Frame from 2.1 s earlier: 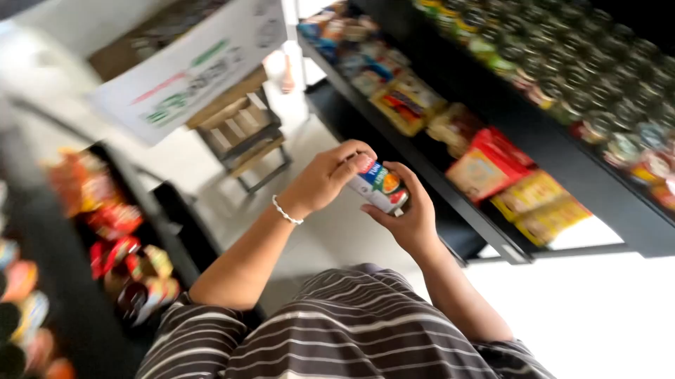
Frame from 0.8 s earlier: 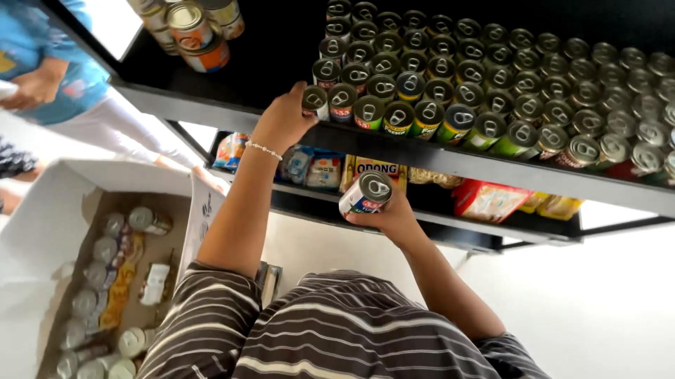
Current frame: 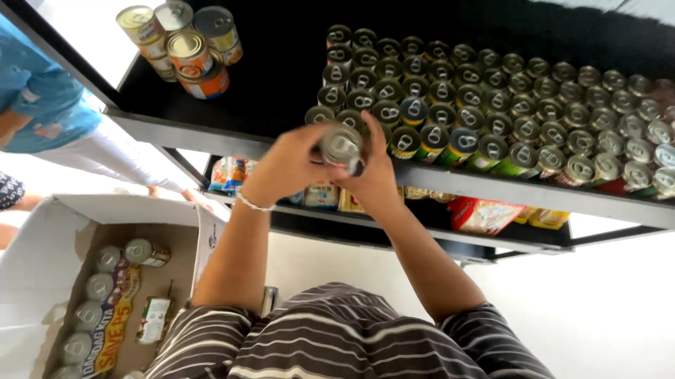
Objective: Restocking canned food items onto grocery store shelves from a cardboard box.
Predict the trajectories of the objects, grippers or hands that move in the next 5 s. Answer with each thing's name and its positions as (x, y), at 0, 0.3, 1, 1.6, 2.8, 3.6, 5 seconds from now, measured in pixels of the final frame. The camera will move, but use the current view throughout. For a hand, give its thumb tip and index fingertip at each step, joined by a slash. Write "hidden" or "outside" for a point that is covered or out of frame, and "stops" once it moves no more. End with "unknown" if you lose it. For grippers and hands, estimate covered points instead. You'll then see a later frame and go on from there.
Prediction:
blue 555 tuna can: (341, 149) (294, 55) (316, 42) stops
left hand: (345, 175)/(342, 130) (304, 70)/(287, 36) (307, 59)/(304, 59) (399, 253)/(389, 237) (471, 353)/(457, 328) (482, 361)/(471, 344) (500, 344)/(491, 327)
right hand: (329, 173)/(364, 117) (337, 158)/(342, 131) (342, 154)/(346, 131) (446, 247)/(443, 243) (501, 309)/(492, 301) (518, 314)/(512, 309) (537, 308)/(533, 305)

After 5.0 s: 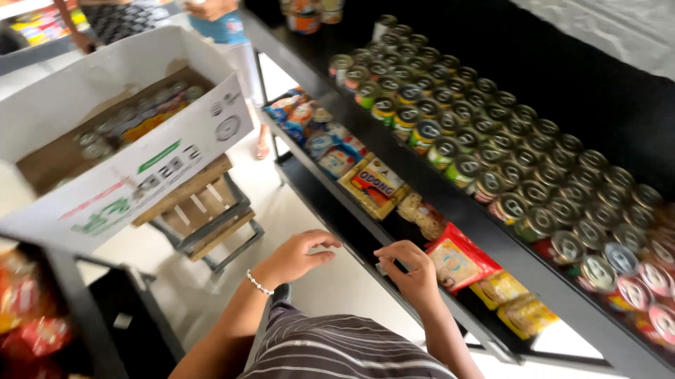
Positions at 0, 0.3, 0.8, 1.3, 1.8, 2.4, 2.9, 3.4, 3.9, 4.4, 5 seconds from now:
left hand: (333, 257)/(339, 248) (368, 252)/(376, 246) (460, 353)/(470, 361) outside outside outside (442, 307)/(436, 319) (287, 272)/(293, 283) (98, 264)/(111, 248) (0, 166)/(1, 158) (126, 145)/(98, 140)
right hand: (383, 260)/(380, 253) (399, 268)/(401, 260) outside outside outside outside (476, 352)/(461, 361) (338, 313)/(339, 309) (253, 252)/(256, 271) (184, 103)/(179, 97) (155, 107)/(161, 111)

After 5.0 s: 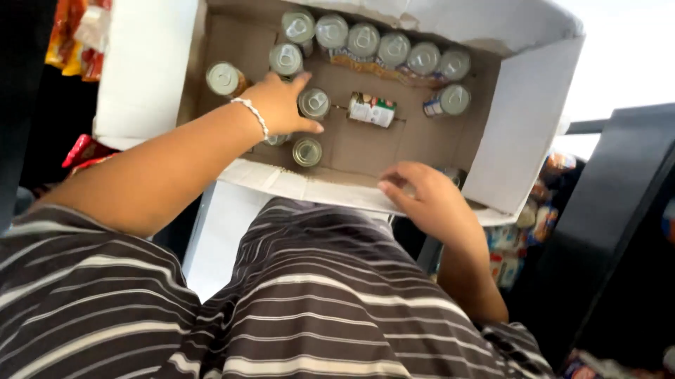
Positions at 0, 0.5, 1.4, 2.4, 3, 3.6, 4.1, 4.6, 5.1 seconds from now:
blue and yellow tuna can: (307, 153) (307, 153) (312, 142) (574, 200) outside outside stops
blue and yellow tuna can: (450, 176) (450, 176) (438, 165) (569, 315) outside outside outside outside outside
left hand: (319, 129)/(306, 70) (310, 115)/(316, 75) (297, 147)/(319, 146) (577, 147)/(549, 196) outside outside (634, 372)/outside (618, 353)/(673, 371) (406, 106)/(420, 95)
right hand: (382, 188)/(386, 179) (395, 178)/(396, 176) (427, 171)/(440, 139) (571, 351)/(624, 340) outside outside outside (534, 364)/(542, 364) (457, 168)/(462, 164)

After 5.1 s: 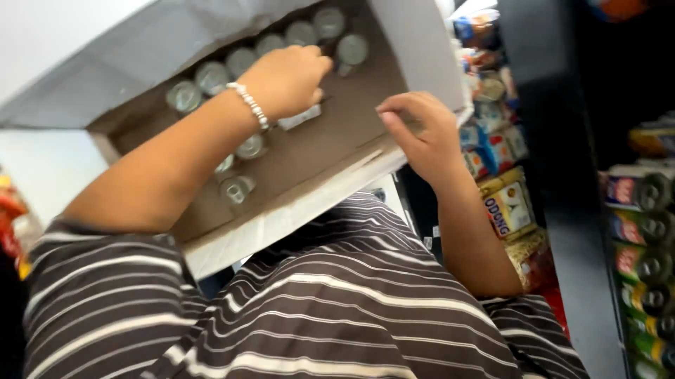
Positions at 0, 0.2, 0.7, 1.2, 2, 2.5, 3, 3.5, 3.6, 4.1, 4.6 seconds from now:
blue and yellow tuna can: (350, 54) (352, 50) (397, 25) (666, 133) hidden hidden hidden hidden hidden hidden hidden
blue and yellow tuna can: (184, 98) (184, 98) (184, 98) (184, 98) (184, 98) (184, 98) (184, 98) (171, 82) (173, 84) (170, 74) (462, 117)
green and white 555 tuna can: (299, 117) (299, 117) (299, 117) (299, 117) (299, 117) (299, 117) (291, 110) (285, 115) (280, 118) (295, 128) (516, 189)
left hand: (313, 94)/(318, 76) (334, 78)/(353, 42) (381, 45)/(416, 4) (649, 150)/outside (405, 54)/(424, 19) (181, 171)/(163, 156) (169, 142)/(180, 122) (203, 105)/(187, 67) (202, 101)/(179, 64) (189, 97)/(155, 46) (459, 128)/(489, 55)
right hand: (385, 116)/(386, 110) (359, 131)/(376, 129) (414, 138)/(423, 115) (635, 226)/(648, 222) (453, 147)/(452, 143) (281, 123)/(275, 100) (307, 125)/(285, 102) (306, 132)/(298, 107) (298, 131)/(295, 107) (293, 131)/(295, 107) (587, 187)/(512, 159)

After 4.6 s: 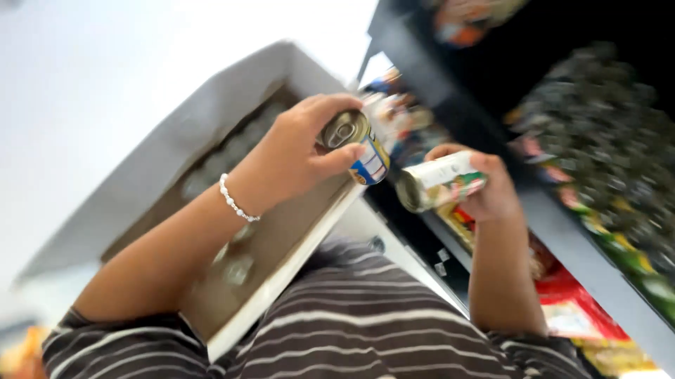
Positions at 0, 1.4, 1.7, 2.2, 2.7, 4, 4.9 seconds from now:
blue and yellow tuna can: (356, 145) (542, 114) stops
green and white 555 tuna can: (441, 181) (453, 158) (350, 158) (288, 181) (298, 189) (521, 176) (543, 160)
green and white 555 tuna can: (239, 227) (239, 227) (239, 227) (239, 227) (246, 219) (543, 54) (550, 69)
green and white 555 tuna can: (221, 245) (221, 245) (221, 245) (221, 245) hidden (513, 98) (518, 92)
left hand: (360, 152)/(359, 107) (447, 182)/(469, 132) (350, 189)/(335, 115) (237, 254)/(208, 223) (259, 230)/(232, 204) (552, 78)/(550, 18) (566, 66)/(550, 43)
right hand: (477, 160)/(429, 163) (476, 149)/(459, 142) (363, 169)/(354, 130) (289, 191)/(277, 160) (298, 198)/(286, 166) (562, 174)/(532, 147) (557, 162)/(574, 139)

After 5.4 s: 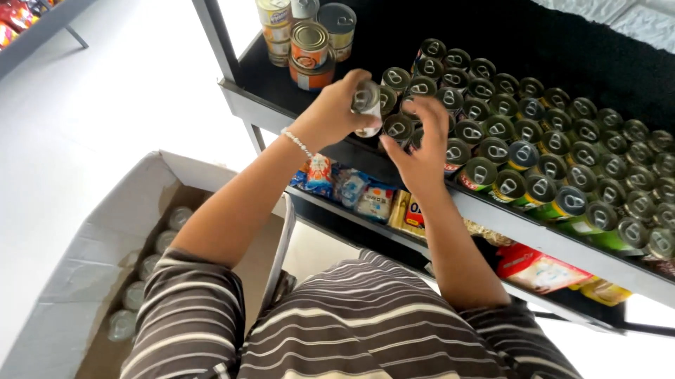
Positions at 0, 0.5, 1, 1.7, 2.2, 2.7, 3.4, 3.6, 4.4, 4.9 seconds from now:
green and white 555 tuna can: (366, 107) (368, 123) hidden hidden hidden (369, 106) (369, 106) (369, 106) (369, 106) hidden
green and white 555 tuna can: (140, 364) (140, 364) (140, 364) (140, 362) (98, 318) (350, 72) (403, 51) (412, 28) (412, 28) hidden
green and white 555 tuna can: outside outside outside outside (185, 300) (426, 176) (425, 122) (428, 89) (410, 17) hidden
left hand: (377, 123)/(368, 72) (362, 156)/(361, 90) (109, 356)/(87, 335) (154, 372)/(112, 361) (92, 341)/(65, 300) (350, 82)/(338, 37) (410, 55)/(407, 33) (431, 79)/(442, 58) (421, 12)/(413, 5) (212, 173)/(213, 168)
right hand: (387, 139)/(409, 109) (366, 188)/(367, 183) (204, 307)/(197, 303) (210, 378)/outside (205, 319)/(173, 281) (468, 161)/(414, 143) (414, 129)/(425, 106) (407, 111)/(432, 82) (385, 114)/(397, 85) (263, 206)/(258, 202)

